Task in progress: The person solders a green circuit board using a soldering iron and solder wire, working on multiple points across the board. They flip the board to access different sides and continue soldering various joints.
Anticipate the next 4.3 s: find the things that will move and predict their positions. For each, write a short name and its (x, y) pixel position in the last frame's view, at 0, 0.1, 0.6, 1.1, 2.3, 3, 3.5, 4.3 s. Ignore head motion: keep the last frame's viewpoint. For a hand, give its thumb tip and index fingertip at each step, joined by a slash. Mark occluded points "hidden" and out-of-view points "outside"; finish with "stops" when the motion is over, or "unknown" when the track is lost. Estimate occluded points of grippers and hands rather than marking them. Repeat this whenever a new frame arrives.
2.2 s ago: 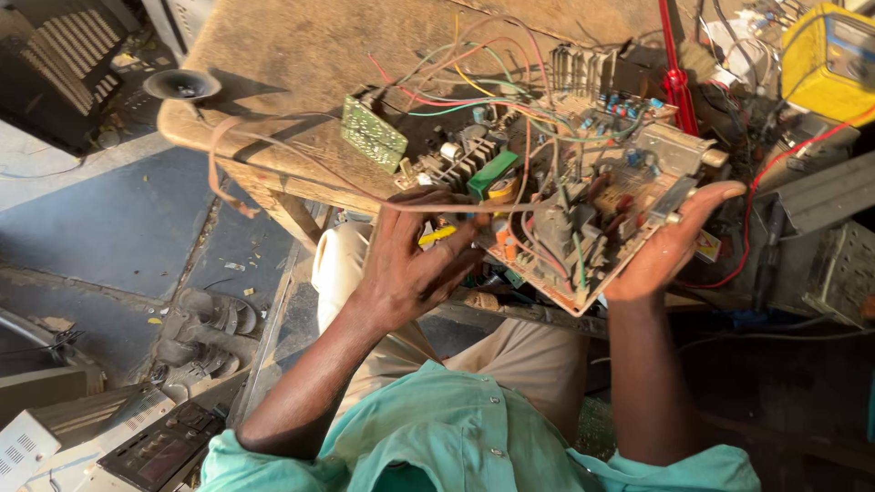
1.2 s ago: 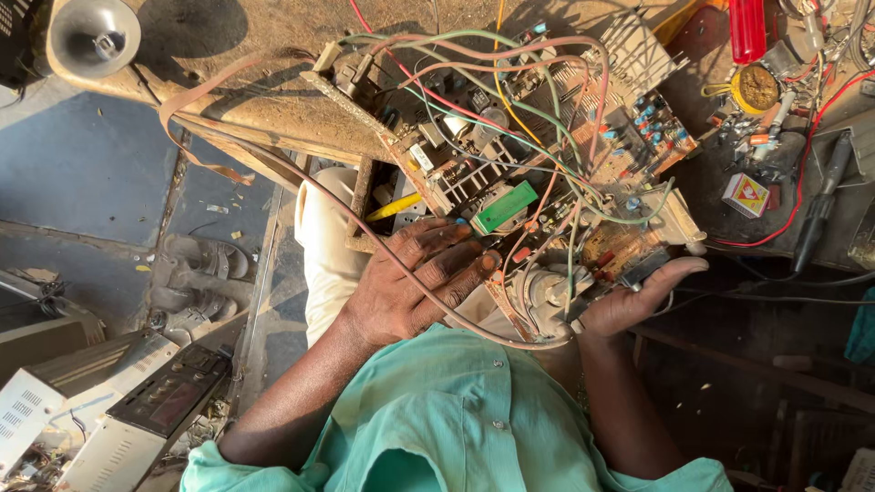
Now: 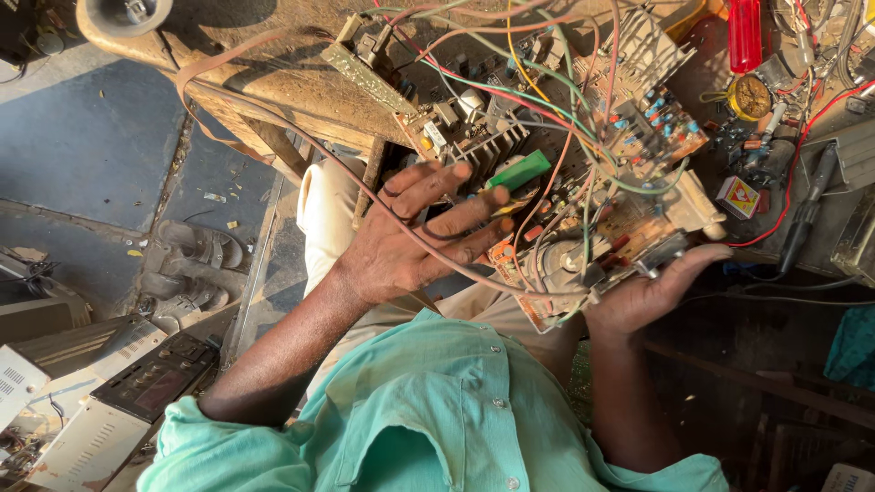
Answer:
large green circuit board: (567, 171) (583, 167) (683, 28) (578, 98) (586, 95) (566, 104) (568, 97) (568, 106)
soldering iron: (808, 209) (808, 209) (808, 209) (808, 209) (808, 209) (786, 219) (864, 260) (688, 139)
left hand: (467, 242)/(508, 218) (476, 242)/(516, 215) (522, 147)/(518, 72) (465, 112)/(495, 117) (467, 128)/(472, 104) (467, 133)/(476, 104) (469, 137)/(472, 106) (474, 147)/(460, 96)
right hand: (719, 260)/(709, 197) (741, 259)/(719, 182) outside outside outside (762, 263)/(778, 264) outside/(868, 306) (773, 142)/(765, 157)

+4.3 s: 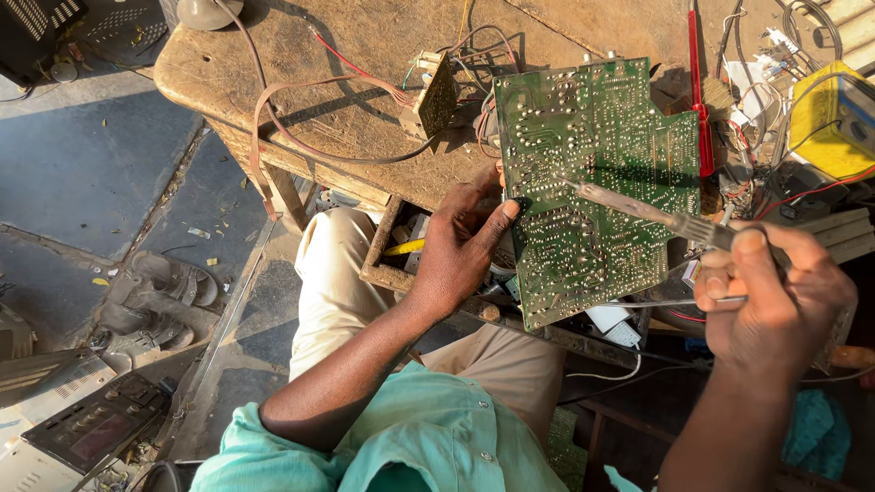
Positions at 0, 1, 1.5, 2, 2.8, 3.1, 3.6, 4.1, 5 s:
soldering iron: (688, 227) (651, 211) (644, 220) (643, 223) (637, 230) (634, 236) (706, 265) (832, 389) (654, 252)
left hand: (511, 209)/(502, 167) (514, 217)/(505, 170) (516, 219)/(504, 170) (516, 220)/(509, 173) (532, 236)/(521, 180) (533, 234)/(522, 181) (532, 235)/(520, 179) (538, 231)/(535, 179) (519, 215)/(521, 190)
right hand: (748, 238)/(741, 249) (705, 222)/(704, 219) (692, 234)/(692, 226) (683, 236)/(685, 227) (675, 243)/(673, 233) (676, 252)/(669, 245) (760, 301)/(739, 310) (815, 437)/(834, 435) (712, 276)/(707, 270)

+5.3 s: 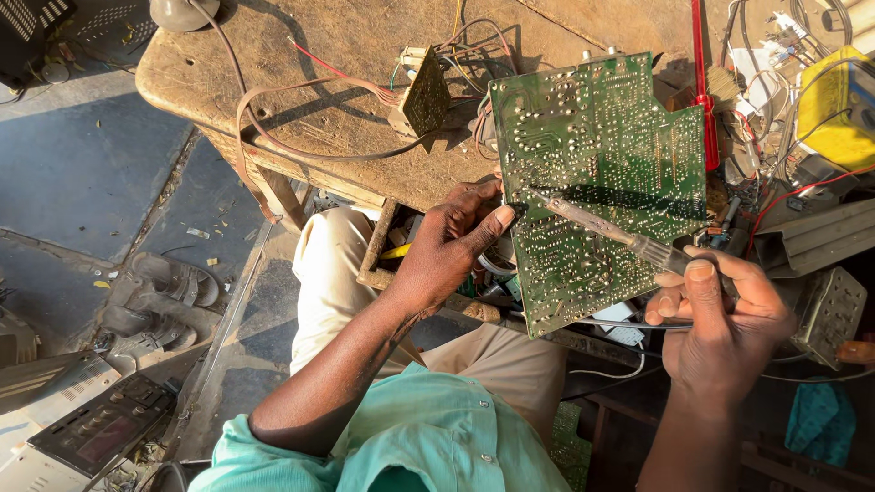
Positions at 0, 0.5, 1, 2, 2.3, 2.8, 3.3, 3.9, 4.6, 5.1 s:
soldering iron: (640, 246) (638, 247) (640, 249) (620, 258) (616, 257) (613, 258) (607, 259) (609, 263) (629, 270) (619, 257)
left hand: (506, 216)/(511, 193) (507, 217)/(510, 191) (511, 224)/(512, 189) (508, 219)/(510, 193) (507, 216)/(500, 181) (484, 153)/(495, 183) (474, 63)/(522, 142) (484, 73)/(527, 141) (464, 100)/(503, 126) (493, 193)/(490, 153)
right hand: (700, 264)/(690, 261) (698, 266)/(684, 265) (701, 276)/(692, 265) (662, 286)/(661, 269) (655, 285)/(655, 268) (653, 284)/(652, 268) (645, 287)/(646, 271) (645, 289)/(647, 275) (673, 296)/(659, 289) (667, 284)/(659, 276)

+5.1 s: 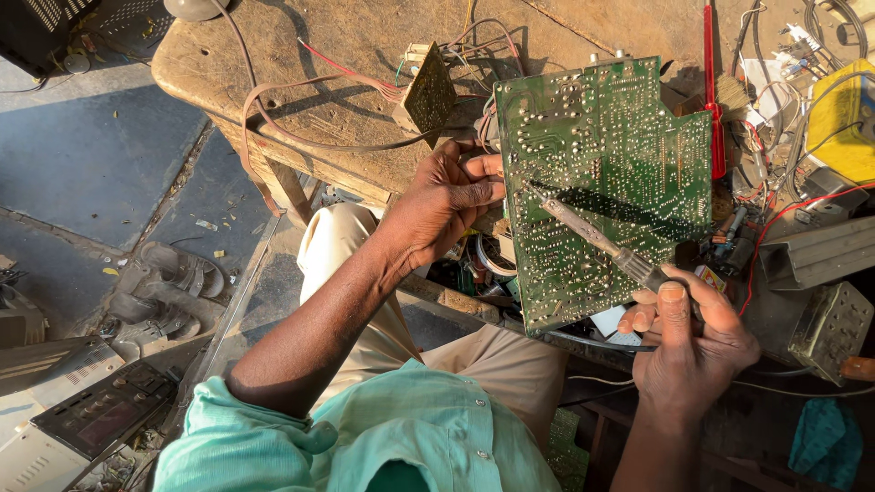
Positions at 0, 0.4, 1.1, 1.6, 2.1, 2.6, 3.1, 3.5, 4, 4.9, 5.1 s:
soldering iron: (623, 257) (628, 253) (627, 249) (621, 242) (618, 245) (616, 243) (615, 243) (615, 244) (686, 276) (776, 360) (778, 364)
small orange component: hidden hidden hidden hidden hidden hidden hidden hidden (478, 188) (549, 260) (560, 259)
left hand: (499, 186)/(498, 145) (499, 183)/(498, 146) (502, 183)/(497, 150) (501, 181)/(494, 146) (502, 181)/(486, 156) (499, 183)/(479, 158) (500, 181)/(480, 149) (498, 182)/(483, 154) (472, 190)/(456, 164) (552, 275)/(564, 258) (564, 277)/(578, 252)
right hand: (671, 286)/(663, 277) (675, 277)/(680, 263) (676, 278)/(689, 265) (675, 287)/(678, 249) (658, 291)/(668, 248) (661, 290)/(667, 247) (658, 291)/(667, 250) (658, 288)/(663, 251) (736, 317)/(743, 301) (800, 411)/(791, 395) (801, 410)/(794, 398)

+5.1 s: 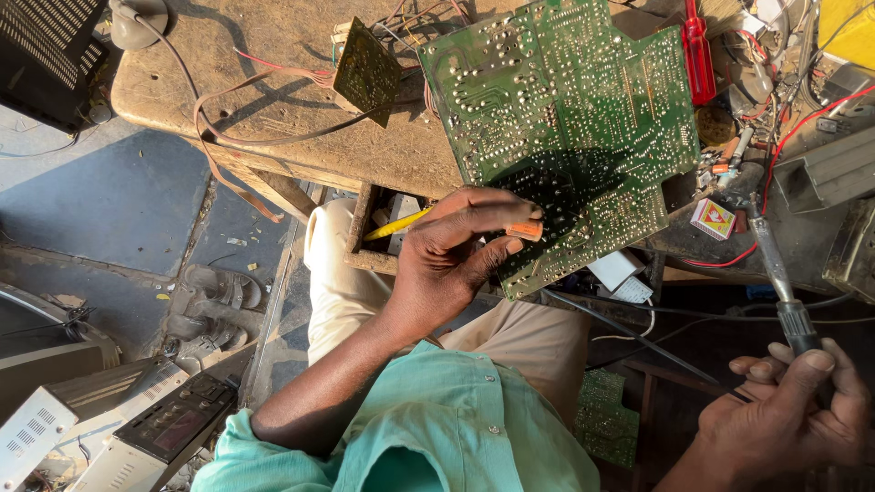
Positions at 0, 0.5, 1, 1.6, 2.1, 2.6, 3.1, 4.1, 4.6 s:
soldering iron: (789, 303) (793, 308) (807, 318) (804, 326) (797, 310) (742, 289) (595, 179) (591, 175) (585, 178)
small orange component: (524, 230) (536, 230) (615, 211) (698, 190) (698, 190) hidden hidden hidden hidden
left hand: (518, 249)/(524, 220) (531, 250)/(525, 179) (674, 188)/(721, 149) (718, 43)/(719, 13) (427, 170)/(433, 153) (416, 151)/(427, 124) (422, 156)/(433, 127) (428, 155)/(438, 132) (429, 157)/(439, 133)
right hand: (818, 351)/(812, 338) (822, 351)/(816, 341) (835, 360)/(833, 350) (832, 376)/(827, 362) (831, 376)/(817, 360) (790, 343)/(793, 325) (664, 179)/(650, 188) (655, 177)/(647, 176) (639, 182)/(653, 166)

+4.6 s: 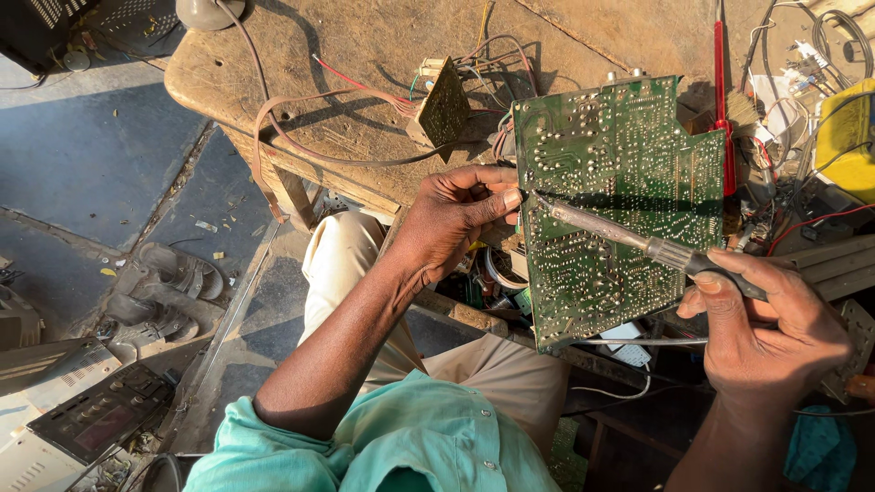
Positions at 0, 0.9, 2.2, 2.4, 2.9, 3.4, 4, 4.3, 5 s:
soldering iron: (655, 249) (650, 243) (646, 258) (647, 256) (640, 258) (642, 254) (635, 251) (635, 253) (624, 262)
right hand: (708, 264)/(720, 252) (696, 264)/(708, 245) (698, 278)/(691, 270) (701, 281)/(692, 273) (690, 280)/(686, 273) (696, 276)/(707, 256) (678, 274)/(686, 259) (677, 277)/(687, 256) (664, 289)/(672, 267)

